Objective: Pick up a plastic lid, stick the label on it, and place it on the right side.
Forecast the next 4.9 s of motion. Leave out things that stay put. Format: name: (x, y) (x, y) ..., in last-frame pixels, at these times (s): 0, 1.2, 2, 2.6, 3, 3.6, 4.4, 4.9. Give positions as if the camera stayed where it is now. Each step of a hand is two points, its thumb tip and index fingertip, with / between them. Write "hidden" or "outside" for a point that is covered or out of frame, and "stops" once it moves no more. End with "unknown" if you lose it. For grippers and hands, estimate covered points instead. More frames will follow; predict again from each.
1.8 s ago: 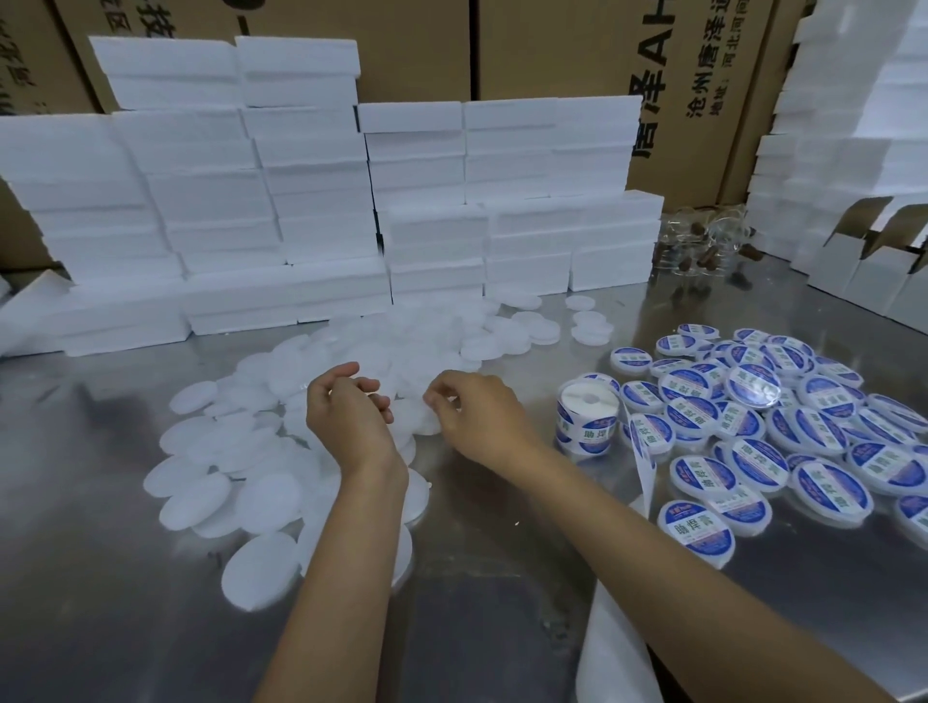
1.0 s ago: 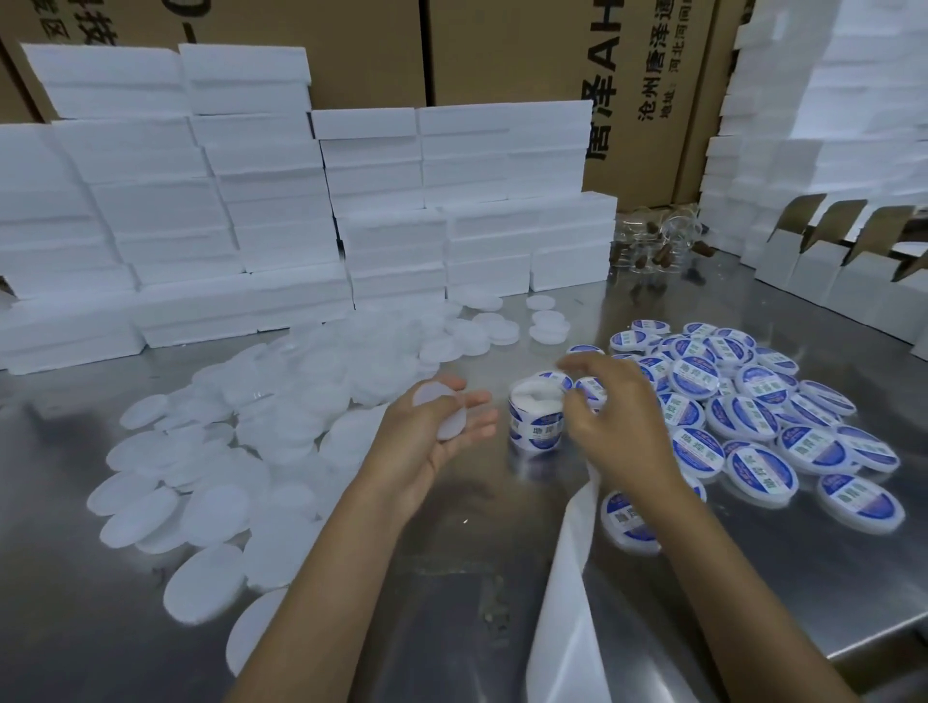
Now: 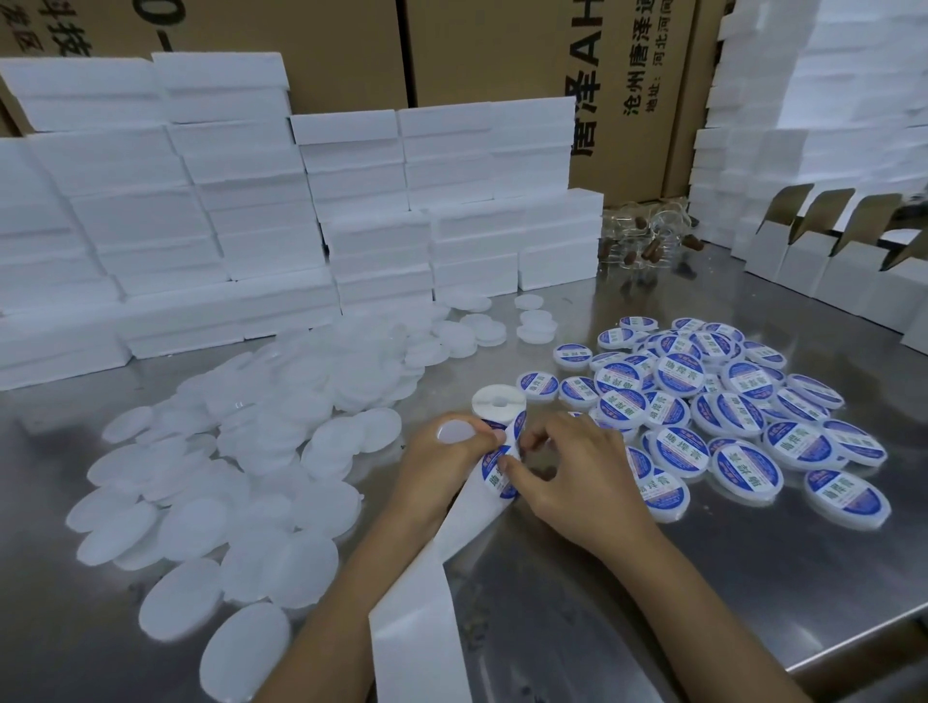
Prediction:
translucent plastic lid: (455, 432) (445, 430) (413, 399) (418, 400) (412, 396) (425, 396) (442, 394) (441, 373)
round blue and white label: (502, 471) (518, 441) (417, 397) (420, 400) (412, 396) (425, 396) (442, 394) (441, 373)
left hand: (496, 437)/(492, 438) (489, 446)/(478, 446) (377, 354)/(430, 372) (391, 350)/(449, 369) (383, 351)/(434, 366) (395, 352)/(442, 366) (431, 355)/(477, 352) (422, 358)/(440, 353)
right hand: (502, 454)/(523, 448) (520, 443)/(533, 435) (414, 395)/(435, 392) (413, 393)/(438, 395) (388, 406)/(446, 412) (396, 402)/(464, 436) (459, 363)/(465, 430) (459, 356)/(469, 406)

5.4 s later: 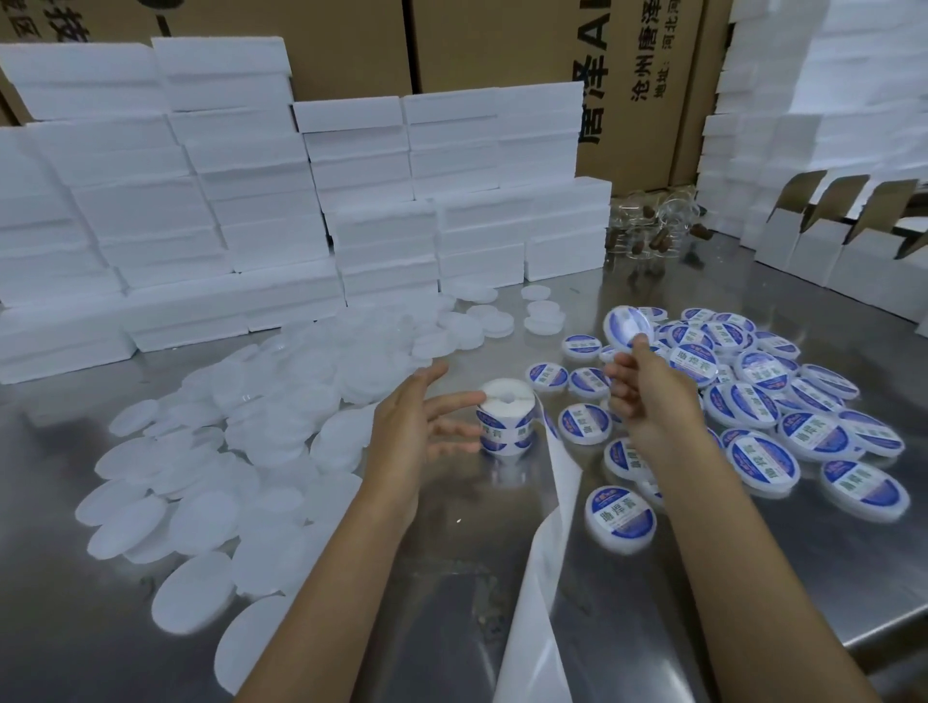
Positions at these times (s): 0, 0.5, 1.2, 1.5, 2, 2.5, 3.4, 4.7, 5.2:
translucent plastic lid: (628, 328) (627, 359) hidden hidden hidden hidden hidden hidden hidden
translucent plastic lid: hidden hidden (372, 419) (356, 416) (398, 380) (466, 418) (452, 421) (431, 384) (445, 388)
label roll with backing strip: (508, 416) (508, 416) (508, 416) (508, 416) (508, 416) (509, 411) (500, 416) (474, 432) (474, 432)
round blue and white label: (628, 328) (627, 359) hidden hidden hidden hidden hidden hidden hidden
round blue and white label: hidden hidden hidden hidden hidden (531, 434) (507, 449) (441, 385) (448, 388)
left hand: (425, 368)/(449, 362) (423, 392)/(449, 389) (274, 401)/(295, 381) (269, 399)/(290, 376) (407, 366)/(419, 340) (502, 428)/(494, 417) (490, 427)/(478, 419) (402, 356)/(440, 343) (417, 353)/(457, 342)
right hand: (632, 339)/(613, 361) (642, 356)/(624, 361) (347, 440)/(355, 400) (339, 440)/(344, 393) (442, 372)/(446, 334) (520, 447)/(522, 393) (518, 455)/(529, 444) (436, 382)/(463, 380) (441, 383)/(467, 381)

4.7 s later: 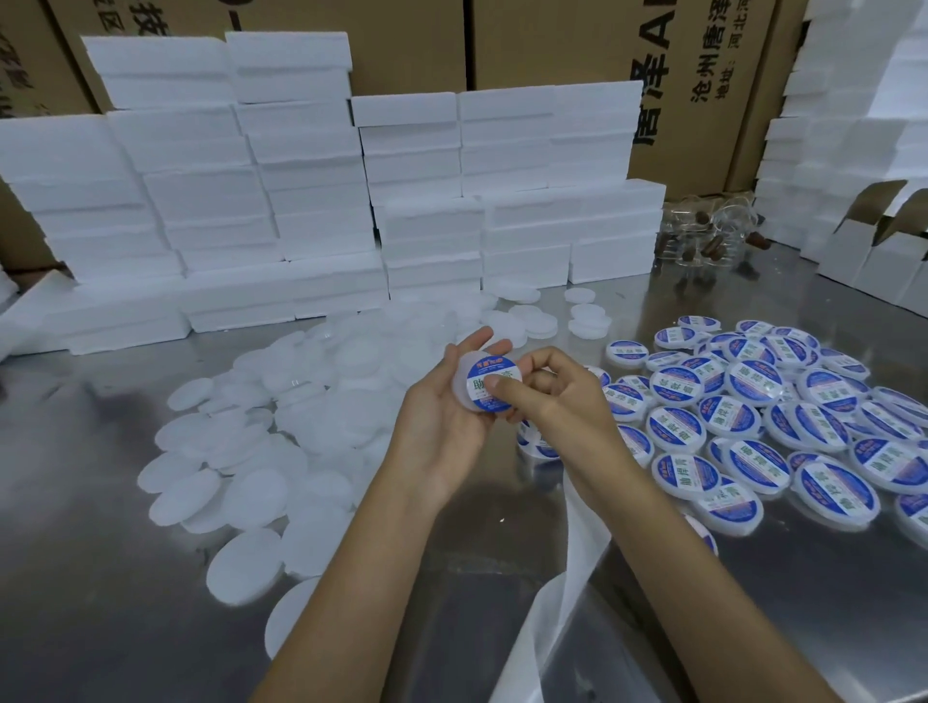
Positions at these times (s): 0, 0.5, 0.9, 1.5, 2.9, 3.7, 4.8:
translucent plastic lid: (480, 381) (495, 386) (492, 376) (499, 381) (708, 357) hidden hidden
translucent plastic lid: hidden hidden hidden hidden hidden (436, 398) (469, 396)
round blue and white label: (493, 383) (498, 386) (492, 376) (499, 381) (709, 357) hidden hidden
left hand: (454, 351)/(491, 340) (469, 348)/(509, 340) (470, 344)/(511, 339) (478, 348)/(516, 349) (472, 374)/(496, 364) (303, 393)/(312, 367) (472, 370)/(489, 364)
right hand: (488, 379)/(516, 378) (492, 380)/(519, 380) (484, 374)/(520, 361) (523, 364)/(530, 402) (714, 362)/(685, 380) (420, 394)/(420, 384) (601, 353)/(585, 355)

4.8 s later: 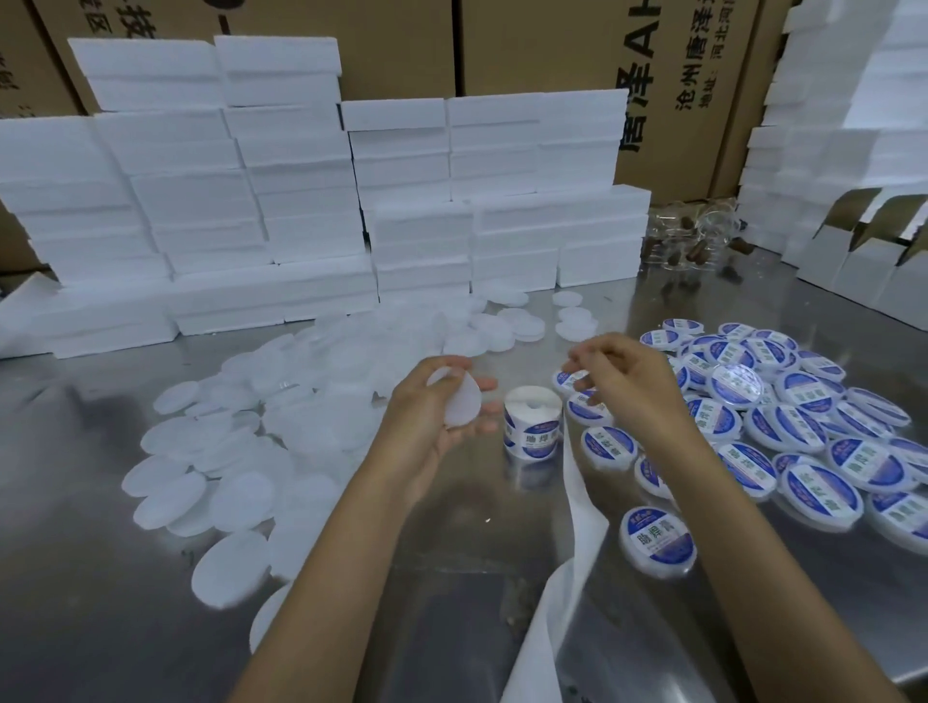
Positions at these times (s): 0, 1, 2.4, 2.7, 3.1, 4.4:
translucent plastic lid: (455, 397) (473, 414) (450, 395) (459, 381) (473, 377) (488, 378)
label roll with backing strip: (532, 422) (522, 410) (516, 407) (514, 425) stops
round blue and white label: hidden (526, 427) (533, 438) (487, 367) (477, 377) (488, 378)
left hand: (459, 372)/(475, 366) (504, 423)/(497, 413) (480, 395)/(477, 390) (452, 356)/(480, 341) (452, 350)/(489, 337) (470, 352)/(505, 343)
right hand: (585, 355)/(570, 357) (517, 437)/(544, 426) (536, 447)/(556, 441) (487, 376)/(510, 373) (475, 372)/(496, 383) (500, 367)/(508, 395)

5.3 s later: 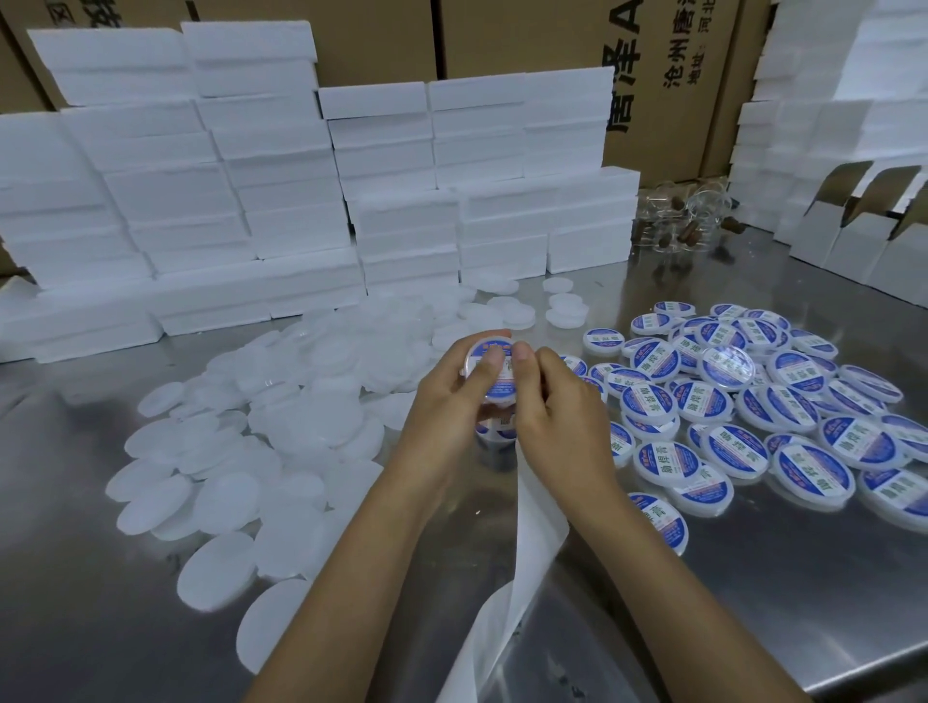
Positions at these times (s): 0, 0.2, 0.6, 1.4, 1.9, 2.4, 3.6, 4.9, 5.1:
translucent plastic lid: (493, 370) (487, 367) (504, 368) (691, 345) hidden hidden hidden hidden hidden
translucent plastic lid: hidden hidden hidden hidden hidden (422, 410) (415, 371) (437, 383) (436, 382)
label roll with backing strip: (497, 420) (497, 420) (497, 420) (497, 420) (497, 420) (497, 420) (497, 420) (481, 403) (476, 403)
round blue and white label: (493, 370) (487, 367) (504, 368) (691, 345) hidden hidden hidden hidden hidden
left hand: (494, 349)/(511, 339) (481, 345)/(493, 345) (514, 389)/(514, 341) (474, 382)/(481, 349) (434, 380)/(446, 348) (328, 384)/(343, 353) (436, 362)/(439, 342) (488, 396)/(454, 361) (489, 397)/(454, 360)
right hand: (519, 351)/(521, 394) (514, 354)/(518, 395) (527, 347)/(524, 396) (679, 342)/(657, 356) (682, 358)/(679, 367) (460, 380)/(466, 383) (569, 359)/(551, 338) (490, 426)/(514, 427) (496, 454)/(511, 454)

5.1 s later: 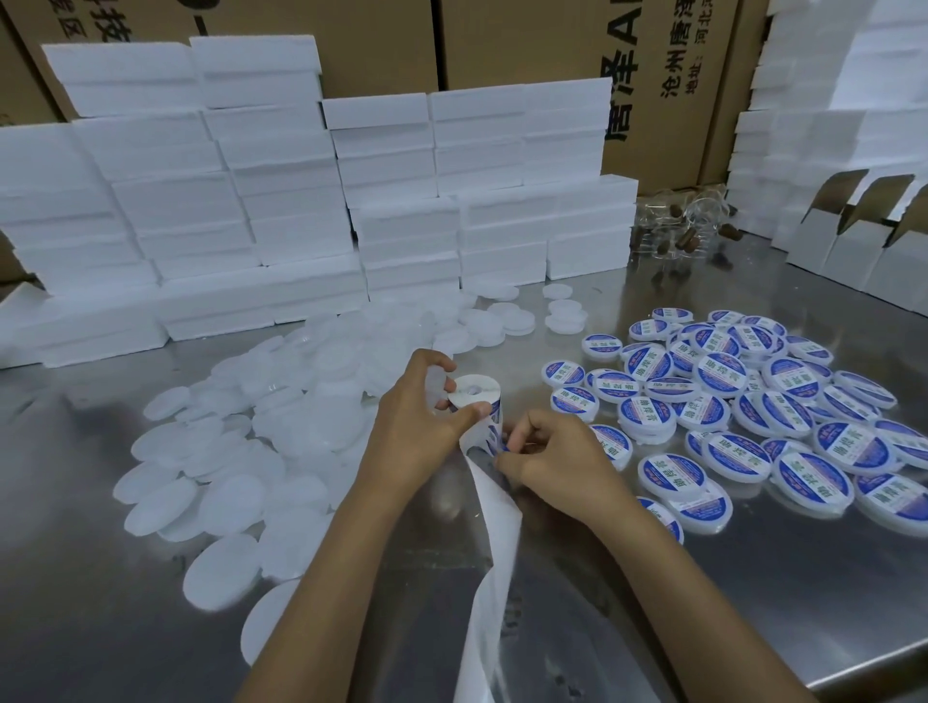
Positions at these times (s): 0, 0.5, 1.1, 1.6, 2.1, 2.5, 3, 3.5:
translucent plastic lid: (436, 387) (428, 376) (489, 384) (500, 388) (506, 387) (505, 388) (497, 381) (503, 385)
round blue and white label: (493, 439) (524, 408) (500, 387) (503, 388) (509, 388) (507, 388) (497, 382) (503, 386)
left hand: (489, 402)/(454, 366) (428, 337)/(443, 350) (445, 330)/(507, 357) (468, 339)/(516, 357) (496, 353)/(528, 351) (457, 335)/(523, 357) (456, 341)/(508, 353) (515, 387)/(517, 354)
right hand: (495, 458)/(510, 458) (517, 410)/(540, 416) (493, 380)/(507, 388) (493, 380)/(507, 389) (499, 380)/(508, 388) (497, 382)/(515, 389) (481, 387)/(541, 384) (538, 374)/(526, 419)

